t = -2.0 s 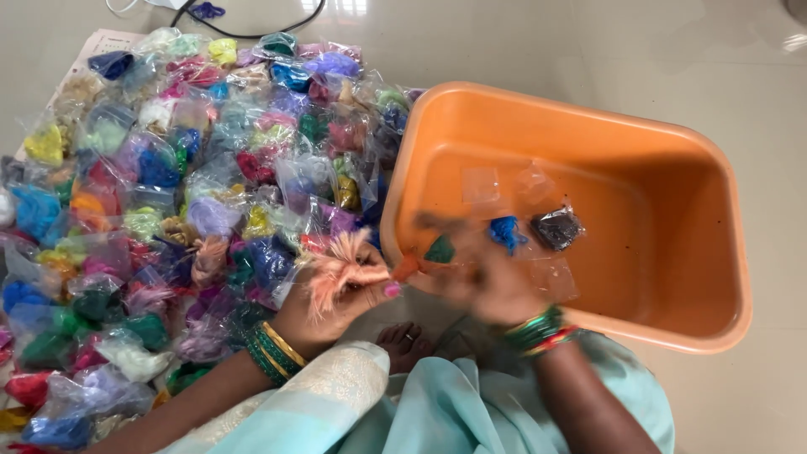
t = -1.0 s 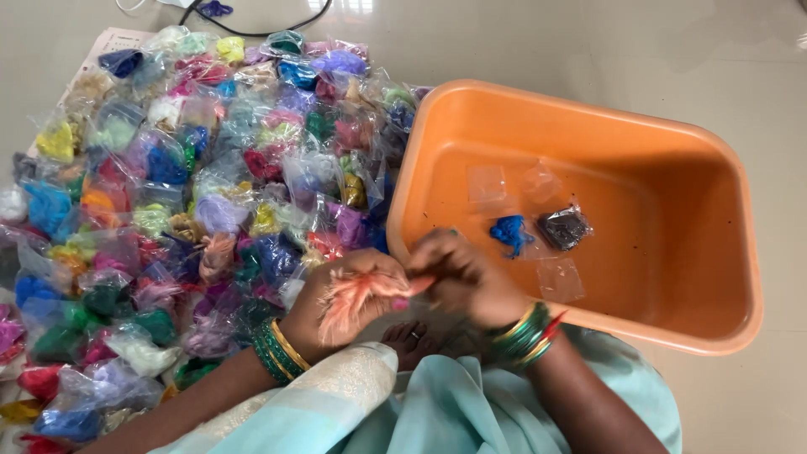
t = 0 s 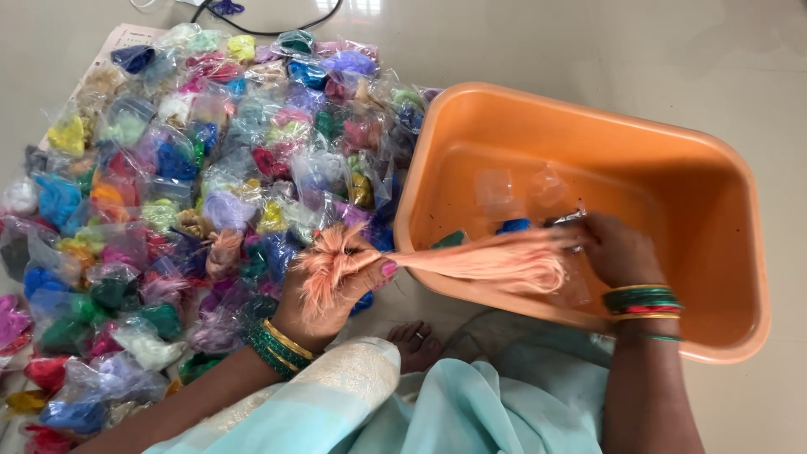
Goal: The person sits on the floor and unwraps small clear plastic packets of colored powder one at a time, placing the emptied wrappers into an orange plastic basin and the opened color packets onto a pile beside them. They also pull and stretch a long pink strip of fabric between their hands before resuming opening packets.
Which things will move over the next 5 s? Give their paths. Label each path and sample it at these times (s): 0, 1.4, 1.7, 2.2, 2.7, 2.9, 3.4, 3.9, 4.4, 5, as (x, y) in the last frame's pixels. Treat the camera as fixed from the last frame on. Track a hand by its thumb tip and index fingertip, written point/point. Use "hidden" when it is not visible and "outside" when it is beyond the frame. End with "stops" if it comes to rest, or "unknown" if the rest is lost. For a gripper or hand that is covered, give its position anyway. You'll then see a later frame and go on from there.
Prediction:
peach-pink thread bundle: (422, 261) (419, 261) (367, 267) (402, 250) (358, 271) (410, 244) (362, 277) (399, 271) (395, 252) (355, 270)
left hand: (388, 268)/(376, 258) (399, 277)/(372, 260) (391, 282)/(375, 259) (365, 262)/(334, 252) (398, 289)/(392, 270) (373, 260)/(351, 251) (401, 294)/(395, 278) (387, 271)/(374, 250) (375, 254)/(360, 244) (398, 280)/(384, 267)
right hand: (583, 233)/(581, 224) (580, 227)/(566, 218) (516, 243)/(508, 205) (573, 234)/(549, 232) (416, 294)/(399, 252) (536, 240)/(515, 228) (407, 312)/(391, 245) (590, 245)/(569, 218) (517, 272)/(511, 255) (393, 289)/(385, 241)

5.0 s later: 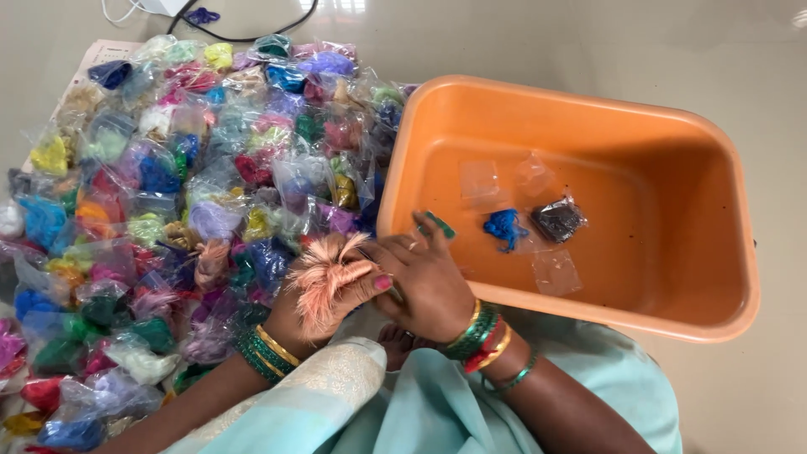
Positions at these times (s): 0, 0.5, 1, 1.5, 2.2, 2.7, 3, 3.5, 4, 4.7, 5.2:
peach-pink thread bundle: (338, 275) (359, 266) (368, 266) (363, 266) (392, 266) (354, 273) (416, 267) (359, 292) (377, 288) (425, 276) (373, 271)
left hand: (381, 282)/(368, 270) (363, 266)/(356, 263) (380, 289)/(375, 259) (377, 275)/(363, 268) (356, 270)/(350, 258) (351, 268)/(361, 263) (365, 277)/(346, 273) (389, 307)/(390, 286) (384, 306)/(377, 284) (378, 292)/(371, 269) (373, 287)/(357, 268)
right hand: (377, 292)/(366, 244) (559, 237)/(561, 211) (455, 254)/(449, 232) (434, 266)/(427, 234) (543, 250)/(541, 233) (407, 283)/(392, 256) (567, 225)/(549, 211) (404, 312)/(375, 257) (567, 239)/(566, 218) (577, 225)/(564, 222) (439, 255)/(426, 238)

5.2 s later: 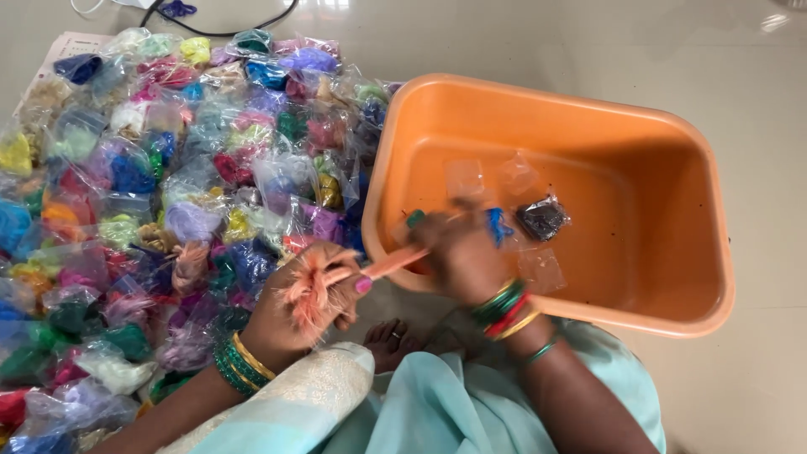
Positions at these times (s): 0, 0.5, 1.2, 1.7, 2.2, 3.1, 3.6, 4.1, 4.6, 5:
peach-pink thread bundle: (359, 274) (347, 272) (369, 271) (363, 271) (367, 289) (338, 288) (397, 278) (352, 274) (330, 272) (367, 268)
left hand: (360, 290)/(343, 271) (360, 283)/(355, 267) (348, 271)/(327, 267) (360, 291)/(356, 273) (368, 309)/(363, 278) (373, 299)/(370, 283) (343, 281)/(332, 265) (317, 265)/(341, 266) (291, 252)/(305, 260) (337, 287)/(339, 268)
right hand: (426, 256)/(413, 239) (500, 224)/(499, 206) (566, 237)/(550, 221) (444, 256)/(430, 238) (469, 233)/(457, 218) (384, 314)/(370, 252) (551, 243)/(547, 220) (421, 268)/(412, 258) (550, 215)/(570, 174) (480, 263)/(456, 252)

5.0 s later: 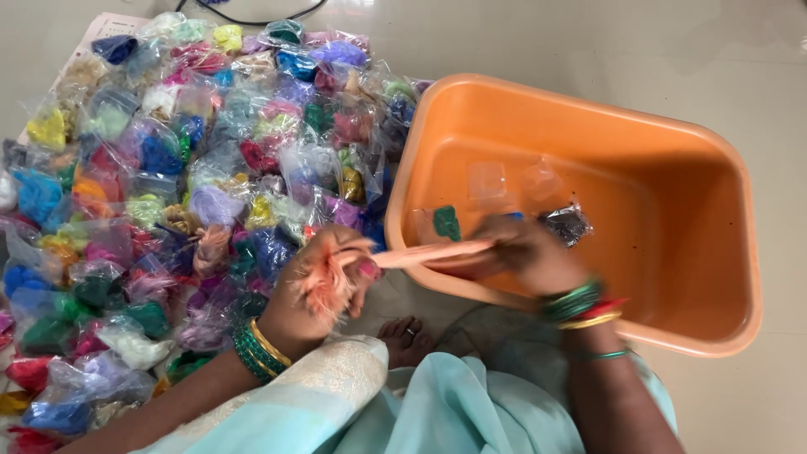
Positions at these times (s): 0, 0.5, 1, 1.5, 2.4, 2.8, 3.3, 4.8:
peach-pink thread bundle: (385, 260) (366, 276) (408, 255) (364, 272) (381, 287) (394, 295) (444, 284) (405, 295)
left hand: (358, 276)/(359, 258) (345, 246)/(364, 260) (347, 252)/(344, 253) (381, 268)/(395, 266) (368, 256)/(386, 275) (416, 329)/(413, 240) (391, 305)/(386, 286) (403, 310)/(394, 299)
right hand: (497, 262)/(473, 249) (478, 238)/(466, 205) (565, 244)/(557, 246) (401, 292)/(385, 261) (411, 300)/(398, 286) (405, 305)/(383, 303) (509, 282)/(490, 269) (418, 298)/(396, 260)

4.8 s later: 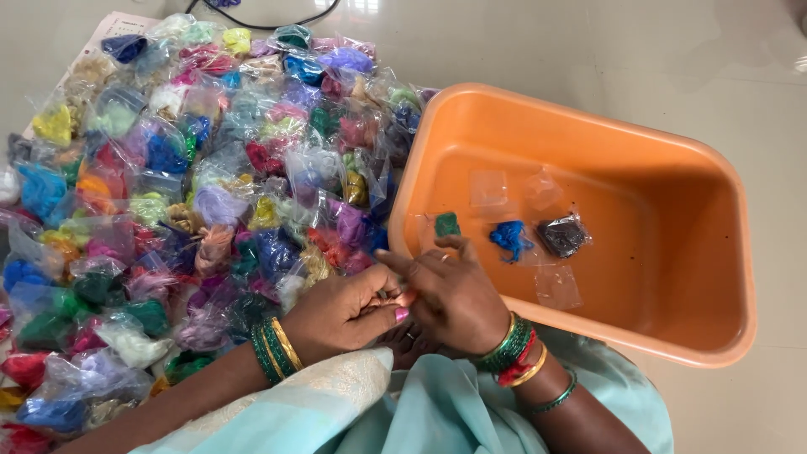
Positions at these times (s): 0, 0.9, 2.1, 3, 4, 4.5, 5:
peach-pink thread bundle: (401, 300) (396, 291) (435, 263) (444, 306) (411, 281) (459, 281) (388, 298)
left hand: (399, 315)/(390, 303) (390, 294)/(386, 296) (371, 291)/(370, 290) (382, 310)/(375, 305) (385, 296)/(380, 295) stops
right hand: (414, 303)/(393, 265) (394, 290)/(384, 244) (564, 260)/(563, 245) (575, 265)/(555, 242) (477, 259)/(462, 225) (541, 256)/(531, 252) (373, 332)/(366, 239)

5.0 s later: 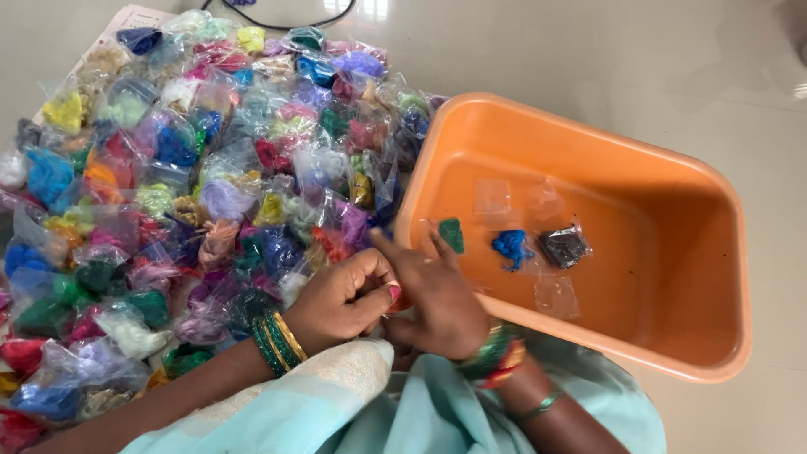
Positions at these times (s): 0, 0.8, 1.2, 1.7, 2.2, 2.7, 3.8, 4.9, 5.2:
peach-pink thread bundle: (398, 298) (447, 246) (460, 238) (440, 262) (456, 268) (452, 238) (436, 271) (424, 259) (405, 251)
left hand: (394, 293)/(389, 293) (425, 253)/(420, 246) (390, 231)/(388, 227) (433, 263)/(433, 261) (395, 247)/(394, 239) (413, 251)/(398, 235) (400, 265)/(400, 230) (415, 265)/(431, 226) (289, 260)/(306, 244)
right hand: (382, 331)/(380, 238) (497, 234)/(494, 155) (536, 246)/(514, 226) (431, 291)/(413, 205) (540, 240)/(535, 215) (493, 240)/(476, 221) (533, 234)/(534, 199) (432, 294)/(408, 261) (482, 260)/(467, 254)

